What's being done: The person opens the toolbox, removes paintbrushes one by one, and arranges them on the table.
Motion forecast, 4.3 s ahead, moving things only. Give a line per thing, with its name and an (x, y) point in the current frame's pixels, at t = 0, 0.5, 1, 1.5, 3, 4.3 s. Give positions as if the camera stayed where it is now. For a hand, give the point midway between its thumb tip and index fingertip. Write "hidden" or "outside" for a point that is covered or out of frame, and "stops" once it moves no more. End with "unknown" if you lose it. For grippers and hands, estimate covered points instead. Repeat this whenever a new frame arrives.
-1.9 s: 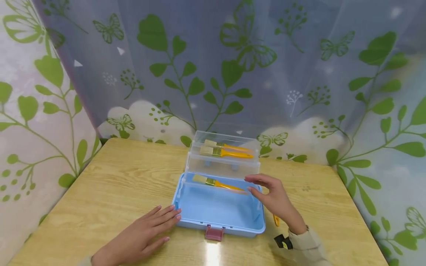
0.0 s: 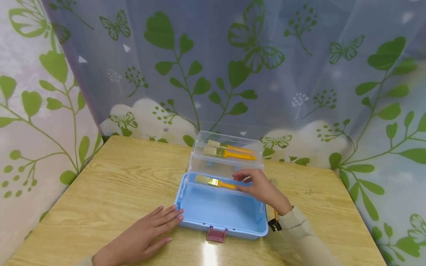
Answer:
orange-handled paintbrush: (222, 184) (223, 181) (225, 178) (227, 181) (229, 177) (231, 177)

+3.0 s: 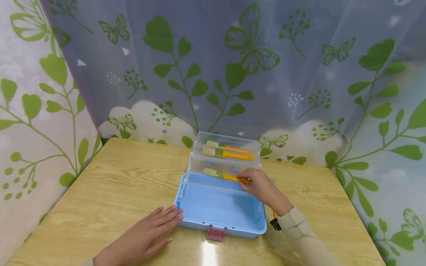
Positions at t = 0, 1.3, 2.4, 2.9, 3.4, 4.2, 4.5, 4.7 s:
orange-handled paintbrush: (228, 177) (229, 176) (231, 175) (232, 177) (232, 177) (237, 177) (240, 180) (246, 180)
right hand: (236, 180) (239, 180) (240, 180) (241, 183) (241, 183) (247, 184) (252, 187) (257, 188)

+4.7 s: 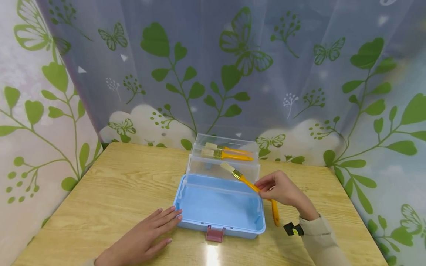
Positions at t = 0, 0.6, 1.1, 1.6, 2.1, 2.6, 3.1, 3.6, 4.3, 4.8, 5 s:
orange-handled paintbrush: (244, 180) (265, 180) (279, 186) (285, 188) (288, 196) (287, 199) (287, 200) (286, 207) stops
right hand: (255, 188) (269, 189) (281, 195) (288, 199) (291, 204) (289, 208) (289, 208) (278, 189) (236, 142) (231, 148) (230, 150)

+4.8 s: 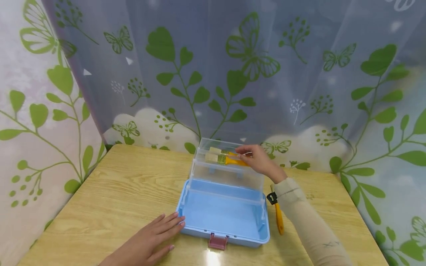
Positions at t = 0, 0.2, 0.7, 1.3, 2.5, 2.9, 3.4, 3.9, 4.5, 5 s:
orange-handled paintbrush: (232, 154) (231, 153) (232, 154) (233, 153) (234, 153) (234, 154) (235, 154) (236, 154) (238, 152) (240, 152)
right hand: (235, 153) (235, 154) (234, 154) (234, 154) (241, 154) (240, 154) (241, 154) (241, 156) (244, 154) (247, 153)

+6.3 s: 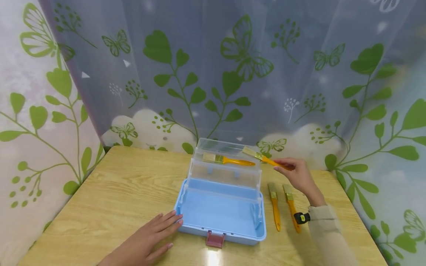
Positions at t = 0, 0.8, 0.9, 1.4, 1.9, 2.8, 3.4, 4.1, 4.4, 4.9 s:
orange-handled paintbrush: (266, 159) (293, 173) (295, 176) (309, 191) (319, 202) (311, 209) (310, 210) stops
right hand: (270, 163) (296, 178) (298, 181) (310, 195) (320, 206) (308, 213) (305, 215) (304, 211) (302, 202) (285, 184)

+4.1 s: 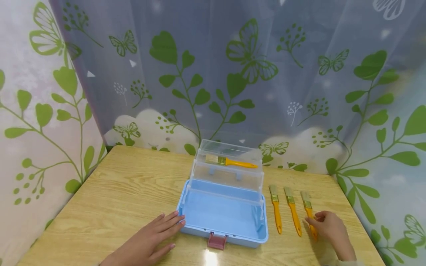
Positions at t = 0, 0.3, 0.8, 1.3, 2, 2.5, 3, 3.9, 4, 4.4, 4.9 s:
right hand: (305, 214) (303, 205) (287, 187) (270, 167) (246, 152) (239, 160) (238, 162) (239, 166) (239, 166) (239, 165) (242, 163)

